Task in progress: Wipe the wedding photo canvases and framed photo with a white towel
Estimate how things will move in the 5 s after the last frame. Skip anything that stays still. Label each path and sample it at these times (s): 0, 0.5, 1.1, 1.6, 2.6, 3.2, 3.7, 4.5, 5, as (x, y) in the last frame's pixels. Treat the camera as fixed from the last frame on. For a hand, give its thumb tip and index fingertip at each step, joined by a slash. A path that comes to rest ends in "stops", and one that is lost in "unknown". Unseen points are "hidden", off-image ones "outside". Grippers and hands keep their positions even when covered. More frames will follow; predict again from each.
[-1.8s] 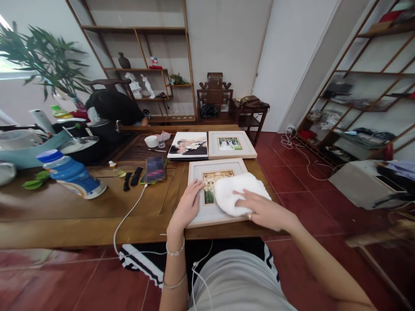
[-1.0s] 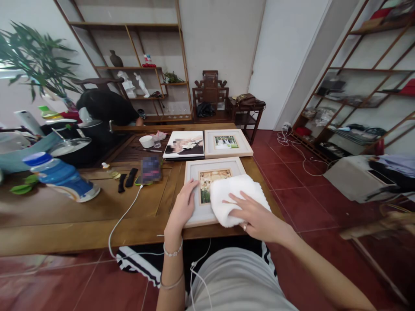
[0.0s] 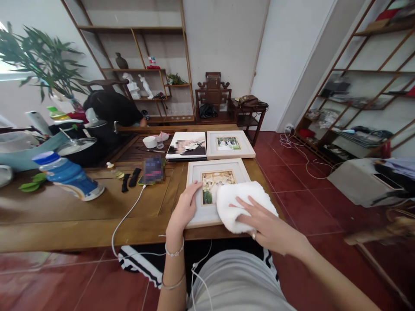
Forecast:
white towel: (244, 206) (238, 170) (241, 173) (244, 199) (244, 203) (234, 171) (230, 189) (236, 194) (237, 182)
right hand: (257, 229)/(235, 223) (238, 187)/(226, 181) (237, 188)/(227, 178) (254, 216)/(229, 214) (261, 221)/(230, 219) (237, 187)/(220, 182) (242, 207)/(218, 203) (250, 217)/(224, 211) (241, 202)/(221, 190)

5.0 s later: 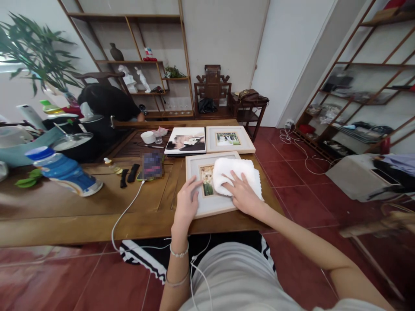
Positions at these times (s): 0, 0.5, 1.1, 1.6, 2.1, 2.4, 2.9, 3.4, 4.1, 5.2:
white towel: (237, 177) (238, 162) (243, 177) (236, 158) (243, 192) (237, 164) (235, 167) (237, 161) (230, 167) (230, 197)
left hand: (196, 191)/(204, 182) (196, 190)/(203, 181) (193, 191)/(202, 179) (196, 188)/(202, 179) (197, 187)/(201, 176) (196, 188)/(201, 177) (198, 181)/(204, 168) (200, 177)/(205, 168) (198, 178)/(205, 168) (195, 180)/(204, 168)
right hand: (240, 197)/(220, 185) (244, 176)/(227, 168) (249, 194)/(229, 190) (240, 174)/(225, 165) (255, 213)/(228, 209) (244, 183)/(227, 174) (242, 183)/(227, 179) (240, 177)/(226, 170) (230, 179)/(217, 172) (234, 210)/(216, 213)

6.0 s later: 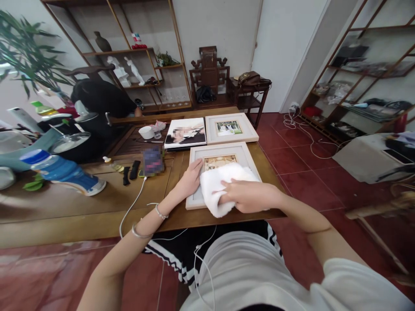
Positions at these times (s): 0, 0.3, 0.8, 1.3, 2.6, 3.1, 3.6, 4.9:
white towel: (228, 187) (229, 155) (228, 183) (212, 145) (244, 147) (244, 179) (244, 150) (251, 185)
right hand: (236, 200)/(217, 206) (232, 169)/(214, 165) (242, 193)/(226, 205) (219, 156)/(203, 153) (249, 163)/(233, 153) (263, 193)/(241, 190) (253, 162)/(235, 161) (273, 203)/(244, 203)

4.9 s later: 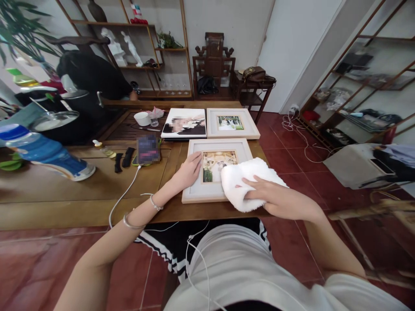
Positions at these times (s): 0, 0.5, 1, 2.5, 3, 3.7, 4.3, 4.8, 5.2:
white towel: (250, 183) (241, 145) (242, 173) (239, 172) (236, 144) (237, 161) (232, 177) (231, 150) (228, 163)
right hand: (271, 202)/(242, 200) (241, 160)/(227, 155) (243, 191)/(226, 184) (241, 190)/(224, 187) (231, 159)/(223, 151) (239, 176)/(225, 171) (234, 195)/(217, 196) (227, 167)/(213, 159) (227, 179)/(212, 179)

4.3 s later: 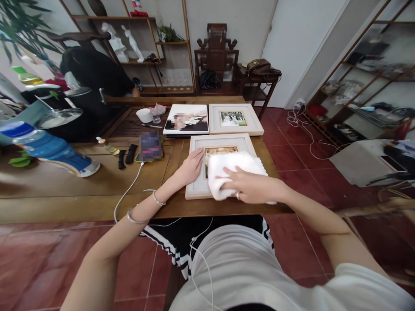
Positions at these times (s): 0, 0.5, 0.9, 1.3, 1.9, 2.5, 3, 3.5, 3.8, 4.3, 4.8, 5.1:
white towel: (235, 175) (234, 147) (231, 160) (234, 176) (226, 176) (244, 138) (219, 136) (259, 147) (262, 180) (246, 138) (251, 177) (246, 137)
right hand: (237, 192)/(220, 193) (230, 163)/(216, 155) (230, 176)/(215, 176) (235, 189)/(217, 186) (232, 195)/(214, 198) (240, 152)/(228, 146) (217, 150)/(206, 149) (258, 161)/(244, 161) (266, 196)/(249, 196) (247, 152)/(234, 147) (255, 200)/(237, 197) (246, 156)/(233, 146)

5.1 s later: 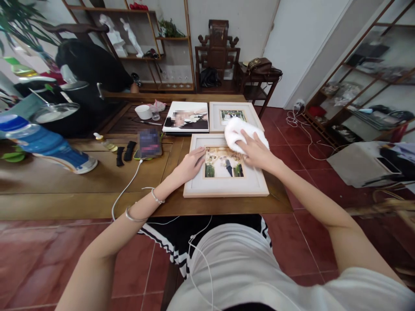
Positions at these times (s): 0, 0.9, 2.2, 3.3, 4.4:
white towel: (246, 136) (246, 151) (243, 135) (247, 171) (241, 186)
right hand: (246, 155)/(233, 145) (249, 168)/(230, 159) (241, 152)/(226, 144) (255, 187)/(233, 187) (255, 205)/(228, 207)

